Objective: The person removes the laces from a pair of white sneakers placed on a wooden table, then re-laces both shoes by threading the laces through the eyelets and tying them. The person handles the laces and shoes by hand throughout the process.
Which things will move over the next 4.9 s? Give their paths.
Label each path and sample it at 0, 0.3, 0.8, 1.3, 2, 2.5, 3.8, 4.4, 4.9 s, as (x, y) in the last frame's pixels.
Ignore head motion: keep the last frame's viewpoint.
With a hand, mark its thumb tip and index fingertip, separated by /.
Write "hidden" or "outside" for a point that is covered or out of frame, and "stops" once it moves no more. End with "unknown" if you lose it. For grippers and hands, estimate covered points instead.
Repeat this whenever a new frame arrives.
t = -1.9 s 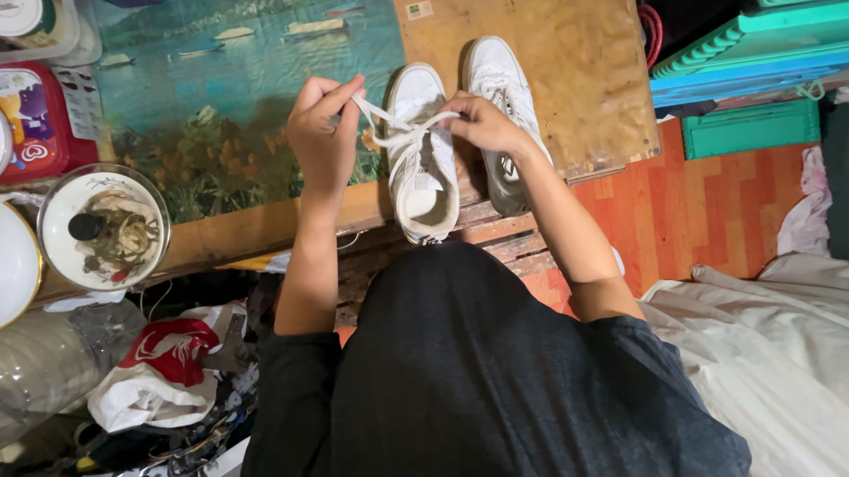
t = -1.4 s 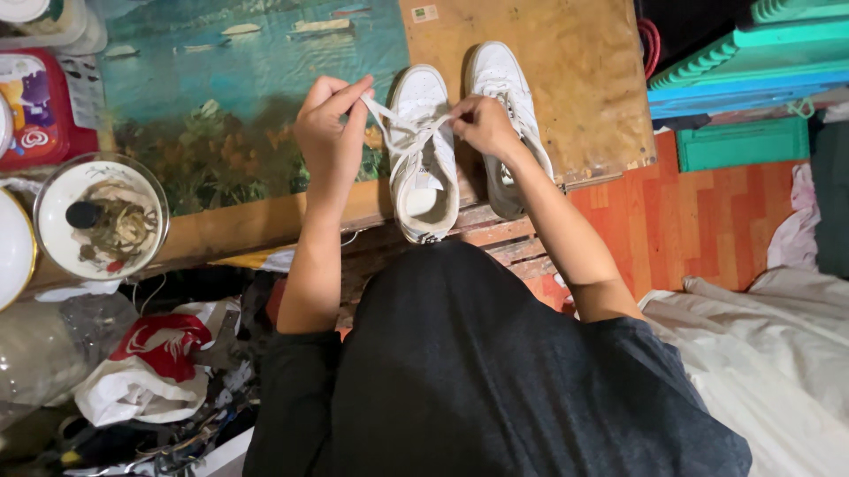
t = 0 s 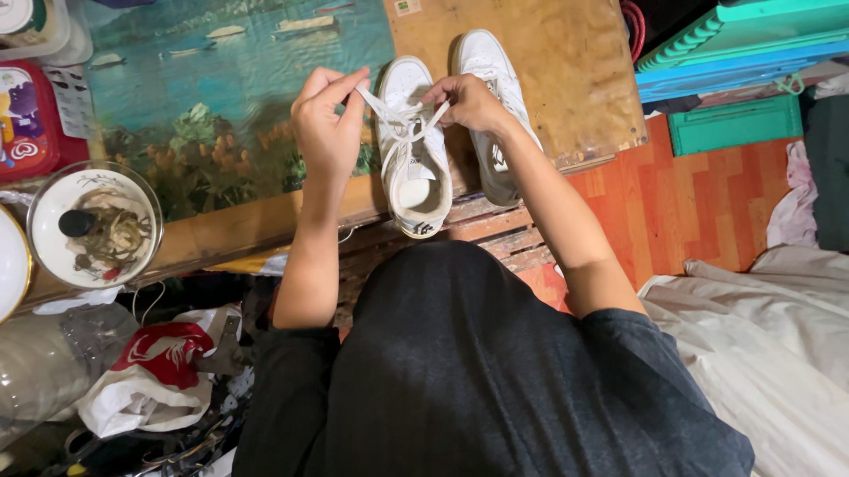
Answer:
white shoelace: (402, 123) (401, 124) (396, 123) (403, 132) (400, 125) (391, 114) (439, 216) (463, 249) (466, 249)
left hand: (361, 84)/(363, 68) (362, 85)/(365, 68) (362, 86)/(362, 70) (364, 84)/(364, 69) (365, 79)/(366, 63) (369, 85)/(369, 68) (411, 117)/(410, 114) (413, 124)/(416, 112) (412, 145)/(403, 104)
right hand: (438, 120)/(425, 102) (436, 122)/(425, 101) (430, 137)/(415, 109) (437, 140)/(427, 104) (423, 171)/(422, 163) (410, 141)/(415, 137) (466, 307)/(463, 304) (539, 372)/(534, 375) (556, 386)/(552, 389)

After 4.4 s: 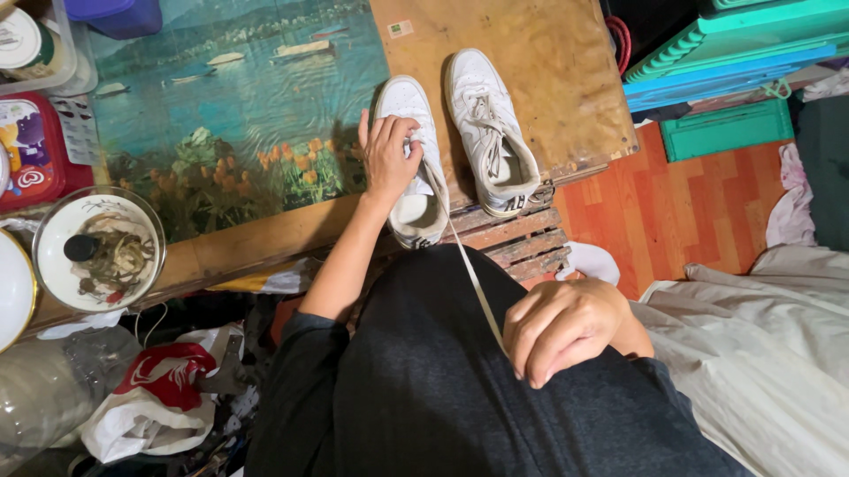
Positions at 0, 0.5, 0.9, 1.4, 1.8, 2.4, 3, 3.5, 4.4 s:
white shoelace: (464, 258) (467, 259) (479, 266) (516, 276) (500, 274) (513, 275) (469, 281) (415, 156) (392, 195)
left hand: (412, 140)/(414, 129) (412, 161)/(402, 122) (408, 160)/(412, 133) (407, 157)/(411, 128) (411, 143)/(415, 140) (411, 140)/(411, 129) (432, 181)/(440, 177) (388, 161)/(395, 155) (371, 230)/(376, 228)
right hand: (544, 377)/(539, 381) (561, 391)/(557, 394) (598, 404)/(593, 411) (703, 438)/(694, 459) (661, 428)/(647, 441) (711, 448)/(706, 474) (588, 364)/(573, 376) (442, 179)/(439, 146) (443, 181)/(438, 149)

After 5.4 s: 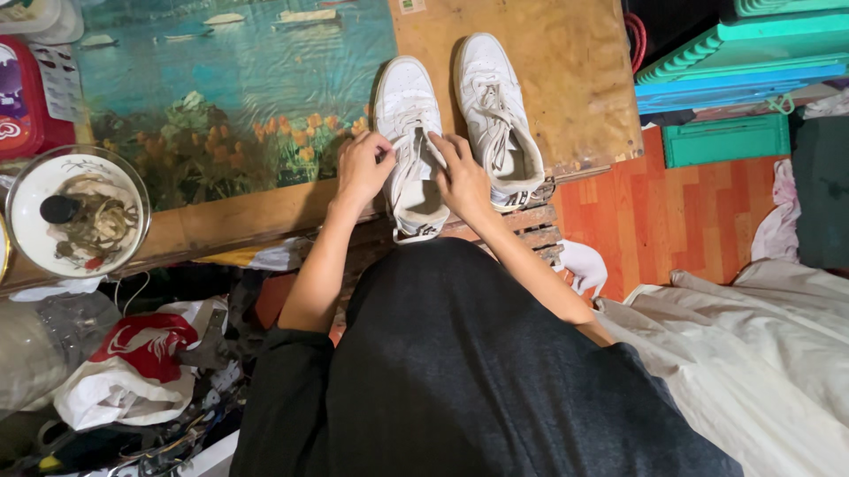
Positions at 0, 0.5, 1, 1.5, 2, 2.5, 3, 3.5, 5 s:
white shoelace: (410, 148) (406, 144) (440, 179) (480, 161) (523, 129) (565, 137) (450, 127) (444, 124) (421, 164)
left hand: (390, 152)/(386, 150) (389, 130)/(396, 143) (486, 247)/(487, 239) (445, 210)/(443, 186) (425, 163)/(422, 150) (427, 154)/(422, 145) (427, 149)/(421, 142) (425, 151)/(422, 142) (409, 273)/(402, 273)
right hand: (441, 172)/(432, 134) (432, 179)/(417, 138) (449, 172)/(435, 189) (519, 124)/(509, 139) (651, 127)/(632, 143) (760, 162)/(742, 162) (455, 141)/(448, 134) (432, 135)/(435, 133) (469, 143)/(467, 119)

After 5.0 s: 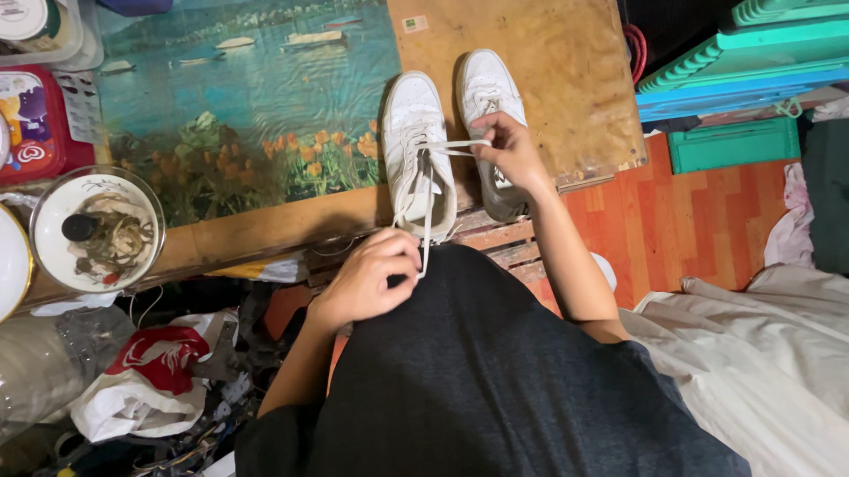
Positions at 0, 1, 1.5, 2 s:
white shoelace: (427, 172) (425, 231) (428, 264) (437, 256)
left hand: (416, 280)/(409, 280) (399, 352)/(397, 353) (388, 447)/(390, 449) (407, 456)/(416, 462)
right hand: (474, 151)/(473, 128) (443, 131)/(440, 140) (438, 135)/(436, 144) (435, 170)/(436, 140)

